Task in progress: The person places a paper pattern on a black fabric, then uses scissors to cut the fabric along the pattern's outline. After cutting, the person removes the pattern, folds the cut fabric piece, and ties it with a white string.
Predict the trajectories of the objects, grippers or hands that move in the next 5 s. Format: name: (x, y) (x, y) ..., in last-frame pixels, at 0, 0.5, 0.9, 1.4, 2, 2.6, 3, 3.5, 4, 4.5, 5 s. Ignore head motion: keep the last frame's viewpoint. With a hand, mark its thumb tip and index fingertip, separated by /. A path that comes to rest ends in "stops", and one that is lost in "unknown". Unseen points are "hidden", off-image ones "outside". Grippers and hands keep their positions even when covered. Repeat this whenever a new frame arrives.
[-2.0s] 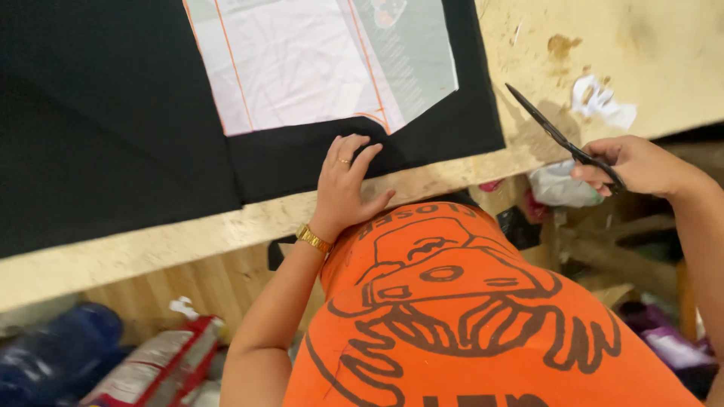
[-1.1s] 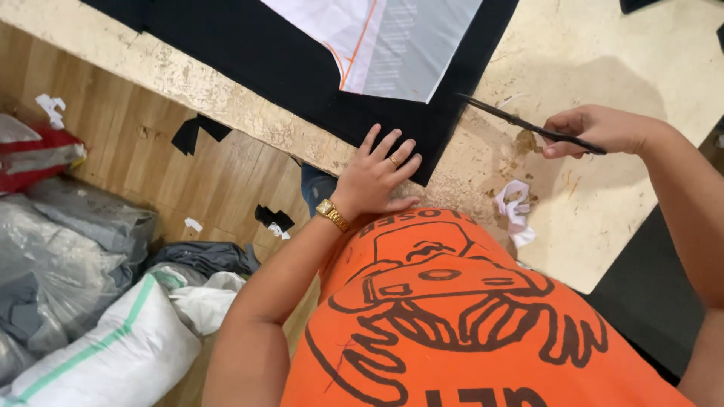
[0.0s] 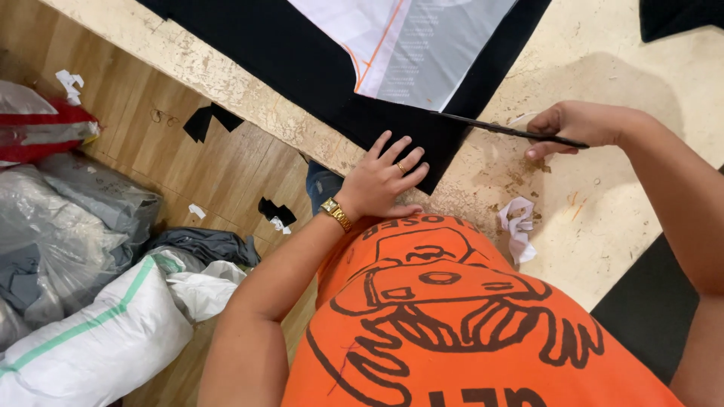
black scissors: (507, 131) (485, 123) (464, 118) (445, 114) (430, 112) (419, 114) (412, 137) (372, 149) (352, 149) (352, 138) (365, 123)
left hand: (424, 208)/(425, 168) (424, 209)/(424, 168) (423, 209)/(423, 170) (422, 208)/(426, 169) (422, 209)/(424, 169) (422, 211)/(425, 172) (352, 130)/(336, 110) (350, 119)/(313, 47) (345, 122)/(310, 50) (344, 122)/(308, 50) (344, 119)/(304, 48)
right hand: (527, 160)/(548, 155) (506, 152)/(530, 148) (485, 146)/(507, 142) (465, 142)/(491, 136) (447, 140)/(475, 131) (434, 146)/(466, 137) (414, 182)/(451, 169) (363, 181)/(388, 198) (332, 173)/(345, 200) (338, 161)/(352, 185) (360, 146)/(379, 170)

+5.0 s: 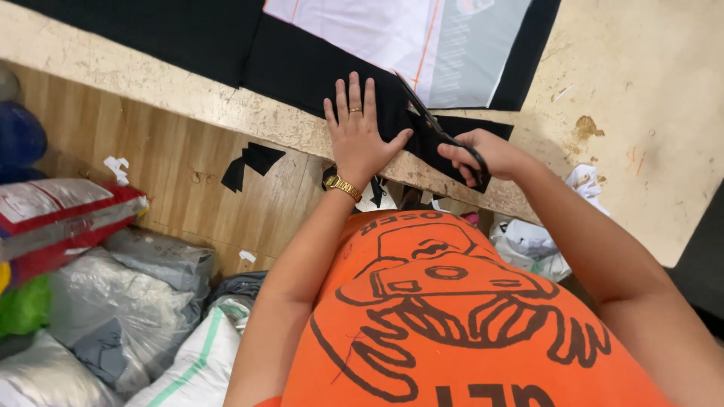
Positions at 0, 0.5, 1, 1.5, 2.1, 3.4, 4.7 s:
black scissors: (437, 128) (445, 106) (430, 93) (416, 85) (400, 76) (368, 50) (329, 33)
right hand: (437, 148)/(457, 166) (456, 132)/(480, 134) (447, 118)/(471, 118) (429, 110)/(455, 111) (405, 99)/(431, 100) (360, 69)/(388, 71) (333, 57)/(364, 53)

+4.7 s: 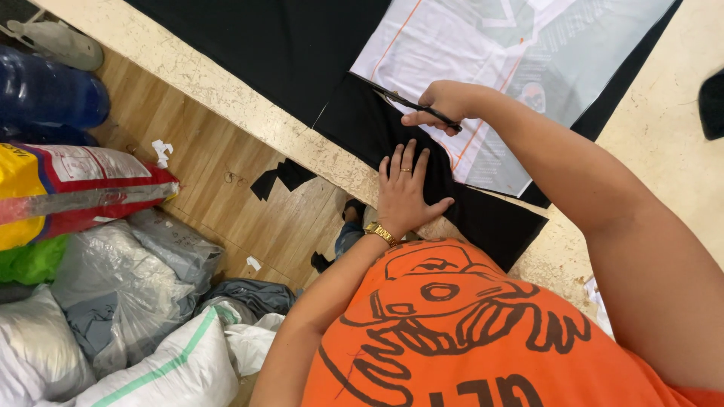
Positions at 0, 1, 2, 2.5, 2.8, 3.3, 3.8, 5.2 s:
black scissors: (405, 103) (450, 181) outside (518, 173) (550, 250) (478, 260) (505, 234) (525, 212)
wide black fabric offcut: (437, 175) (437, 175) (646, 262) (641, 256) stops
left hand: (455, 202)/(426, 152) (363, 150)/(358, 128) (429, 112)/(430, 69) (423, 129)/(421, 74) (421, 139)/(418, 79) stops
right hand: (403, 123)/(430, 125) (458, 211)/(475, 205) (679, 269)/(713, 269) (513, 216)/(528, 201) (511, 265)/(524, 275) (478, 273)/(458, 285) (486, 251)/(475, 265) (502, 220)/(494, 245)

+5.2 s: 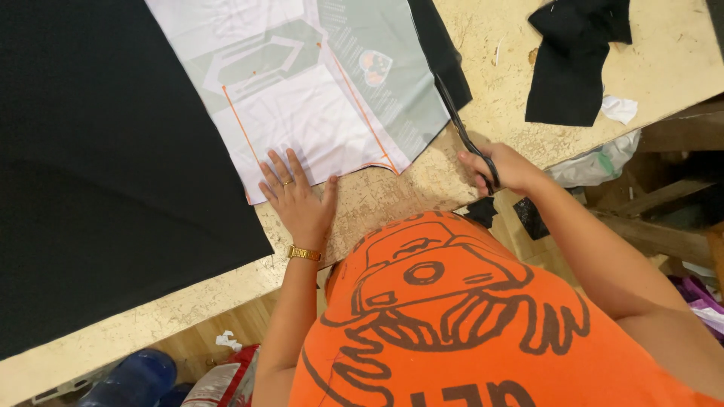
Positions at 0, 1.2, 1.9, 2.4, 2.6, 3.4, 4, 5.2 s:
black scissors: (462, 132) (455, 118) (445, 96) (439, 80) (437, 80) (421, 38) (409, 9) outside
left hand: (338, 176)/(289, 150) (418, 202)/(416, 158) (416, 201)/(415, 158) (416, 202)/(415, 159) (416, 203)/(415, 159) (416, 202)/(414, 159) (413, 201)/(413, 161) (406, 189)/(411, 156)
right hand: (454, 157)/(472, 176) (447, 141)/(465, 161) (438, 116)/(454, 139) (429, 95)/(448, 121) (428, 98)/(448, 120) (410, 53)/(434, 82) (397, 24)/(422, 56) outside/(402, 9)

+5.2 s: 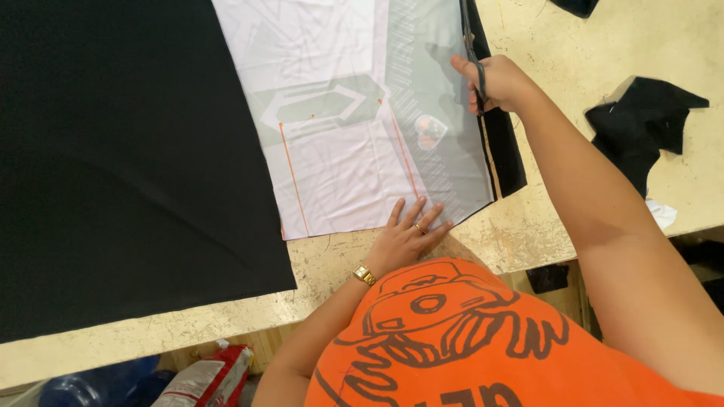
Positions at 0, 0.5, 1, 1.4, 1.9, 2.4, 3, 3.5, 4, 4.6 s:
black scissors: (471, 50) (471, 31) (470, 15) (470, 7) (510, 36) (617, 118) (609, 134) stops
white and grey printed pattern: (356, 104) (356, 104) (356, 104) (356, 104) (356, 104) (356, 104) (369, 114) (368, 108) (390, 110) (387, 77)
black fabric panel: hidden hidden hidden hidden hidden (494, 163) (489, 160) (493, 142) (414, 201) (391, 140)
narrow black fabric strip: (502, 138) (502, 138) (502, 138) (502, 138) (496, 116) (577, 105) stops
left hand: (441, 252)/(452, 223) (443, 254)/(450, 223) (442, 248)/(450, 222) (438, 239)/(449, 221) (442, 250)/(451, 221) (423, 249)/(420, 226) (310, 248)/(313, 238) (315, 236)/(313, 233) (311, 202)/(304, 193) (339, 239)/(336, 228)
right hand: (451, 55)/(471, 85) (449, 34)/(469, 66) (446, 14)/(468, 48) (443, 0)/(466, 30) (486, 52)/(497, 63) (590, 141)/(615, 170) (513, 205)/(505, 198) (501, 206)/(505, 203) (540, 152)/(550, 135) (484, 209)/(479, 197)

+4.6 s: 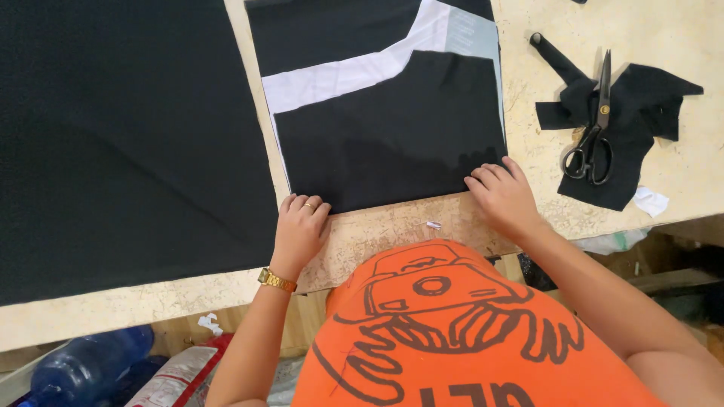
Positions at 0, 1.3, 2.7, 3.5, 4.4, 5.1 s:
black scissors: (601, 119) (601, 119) (598, 118) (481, 216) (471, 173) (462, 148)
white and grey printed pattern: (385, 63) (360, 125) (362, 109) (395, 85) stops
black fabric panel: (382, 119) (348, 106) (352, 94) (371, 89) (364, 90) (364, 90)
left hand: (329, 219)/(327, 207) (381, 176)/(350, 136) (387, 166)/(366, 118) (403, 153)/(373, 105) stops
right hand: (474, 194)/(469, 181) (454, 161)/(454, 137) (580, 160)/(595, 162) (492, 230)/(486, 242) (472, 198)/(474, 207) (457, 171)/(465, 186)

